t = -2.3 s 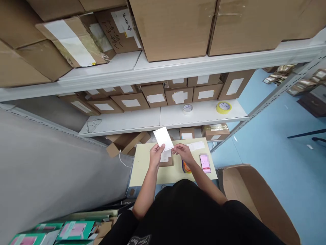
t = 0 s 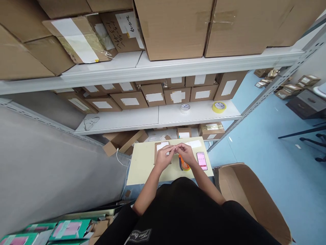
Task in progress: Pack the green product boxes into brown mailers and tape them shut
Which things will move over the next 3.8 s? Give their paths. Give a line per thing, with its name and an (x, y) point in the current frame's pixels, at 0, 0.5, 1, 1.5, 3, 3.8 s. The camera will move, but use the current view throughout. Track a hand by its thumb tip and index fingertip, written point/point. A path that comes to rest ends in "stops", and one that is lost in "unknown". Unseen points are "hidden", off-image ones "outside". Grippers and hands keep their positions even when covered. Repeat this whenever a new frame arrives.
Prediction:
white adhesive label: (169, 152) (171, 150) (172, 148) (141, 142) (149, 156) (165, 153)
white label backing paper: hidden hidden (177, 145) (170, 146) hidden hidden
left hand: (175, 149)/(178, 147) (169, 145)/(173, 146) (168, 145)/(170, 149) (134, 142)/(138, 144) (144, 160)/(143, 161) (163, 157)/(162, 156)
right hand: (175, 148)/(175, 149) (176, 150)/(177, 151) (177, 148)/(178, 151) (171, 145)/(175, 149) (150, 159)/(153, 159) (169, 158)/(171, 154)

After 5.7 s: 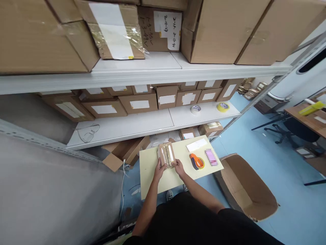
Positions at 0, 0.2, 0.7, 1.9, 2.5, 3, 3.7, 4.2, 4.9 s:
small taped brown mailer box: (167, 154) (178, 148) (242, 160) (227, 173) stops
orange and blue tape dispenser: (197, 162) (197, 162) (197, 162) (197, 162) (197, 162) (197, 159) (195, 156) (192, 149) (191, 146)
left hand: (167, 162)/(161, 156) (176, 157)/(171, 150) (235, 160)/(234, 154) (223, 139)/(221, 134) (180, 149)/(178, 144) (186, 164)/(183, 160) (188, 164)/(185, 160) (182, 147)/(181, 144) (193, 151)/(195, 151)
right hand: (172, 162)/(173, 160) (184, 158)/(185, 156) (246, 169)/(244, 169) (237, 142)/(236, 137) (195, 146)/(195, 140) (196, 159)/(197, 160) (197, 161)/(197, 159) (192, 160)/(191, 151) (195, 150)/(195, 152)

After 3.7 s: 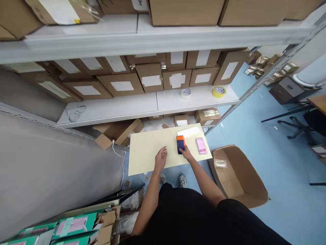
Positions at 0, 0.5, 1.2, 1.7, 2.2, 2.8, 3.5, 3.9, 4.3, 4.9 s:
orange and blue tape dispenser: (181, 144) (169, 137) (161, 133) (163, 128) (172, 127) (174, 122) (175, 120) (175, 121) (175, 112) (171, 103)
left hand: (167, 151)/(166, 147) (148, 134)/(152, 131) (151, 138)/(155, 138) (155, 126)/(157, 130) (165, 124)/(165, 125) (169, 120)/(166, 109) (168, 118)/(172, 121) (160, 111)/(164, 112) (154, 117)/(140, 104) (143, 129)/(145, 126)
right hand: (179, 149)/(181, 147) (162, 147)/(165, 138) (163, 138)/(163, 140) (165, 138)/(165, 132) (170, 136)/(172, 126) (173, 133)/(176, 123) (175, 131)/(176, 121) (176, 127)/(176, 120) (175, 116)/(176, 109) (170, 106)/(171, 101)

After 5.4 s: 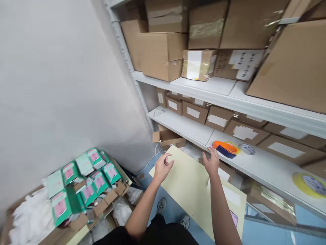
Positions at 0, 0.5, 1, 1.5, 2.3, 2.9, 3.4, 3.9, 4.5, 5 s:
green product box: (61, 206) (61, 206) (61, 206) (65, 210) (116, 169) (178, 164) (181, 169) (180, 175) (177, 172) (175, 169)
left hand: (172, 160)/(172, 155) (119, 175)/(121, 167) (54, 216)/(53, 208) (61, 219)/(60, 211) (109, 180)/(112, 169) (171, 167)/(172, 160) (177, 170)/(180, 165) (175, 180)/(178, 172) (176, 166)/(178, 166) (175, 164)/(178, 165)
right hand: (204, 152)/(206, 147) (145, 162)/(146, 156) (74, 200)/(72, 192) (63, 215)/(64, 207) (116, 177)/(121, 163) (177, 171)/(183, 161) (180, 173)/(186, 169) (175, 182)/(179, 179) (178, 172)/(180, 168) (184, 170)/(186, 167)

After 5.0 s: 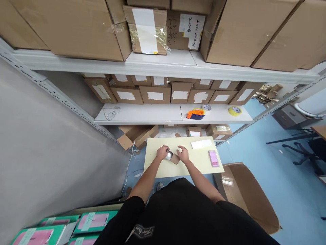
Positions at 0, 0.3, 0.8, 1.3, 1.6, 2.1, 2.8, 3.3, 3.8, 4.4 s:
pink tumbler: hidden hidden hidden (172, 152) (171, 153) (171, 153) (171, 153) (171, 153) (171, 152) (174, 140)
left hand: (167, 152)/(170, 151) (163, 150)/(164, 150) (166, 152)/(165, 154) (167, 153)/(164, 147) (165, 153)/(165, 147) (166, 154)/(165, 149) (165, 153)/(164, 148) (166, 154)/(166, 150) (164, 153)/(164, 150) (167, 152)/(167, 149)
right hand: (178, 151)/(177, 147) (177, 160)/(178, 156) (170, 152)/(170, 149) (176, 152)/(178, 148) (176, 153)/(178, 147) (176, 153)/(177, 148) (176, 153)/(177, 148) (172, 156)/(173, 152) (169, 157)/(172, 151) (176, 136)/(180, 133)

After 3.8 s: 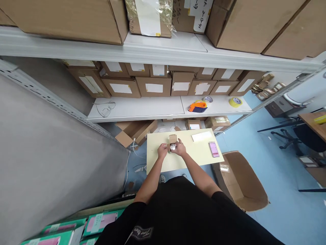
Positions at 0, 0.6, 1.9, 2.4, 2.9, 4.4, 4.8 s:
green product box: (172, 147) (174, 146) (181, 149) (181, 149) (181, 149) (181, 149) (178, 148)
pink tumbler: (173, 146) (179, 135) (189, 131) (183, 127) (187, 128) (177, 133) (175, 138)
left hand: (167, 148)/(166, 145) (170, 147)/(169, 143) (184, 131)/(178, 122) (187, 127)/(179, 117) (192, 126)/(184, 112) (179, 133)/(171, 121) (177, 140)/(173, 129)
right hand: (172, 151)/(174, 145) (180, 130)/(184, 127) (187, 121)/(191, 119) (189, 130)/(186, 113) (187, 140)/(191, 119) (181, 143)/(181, 131) (178, 142)/(180, 145)

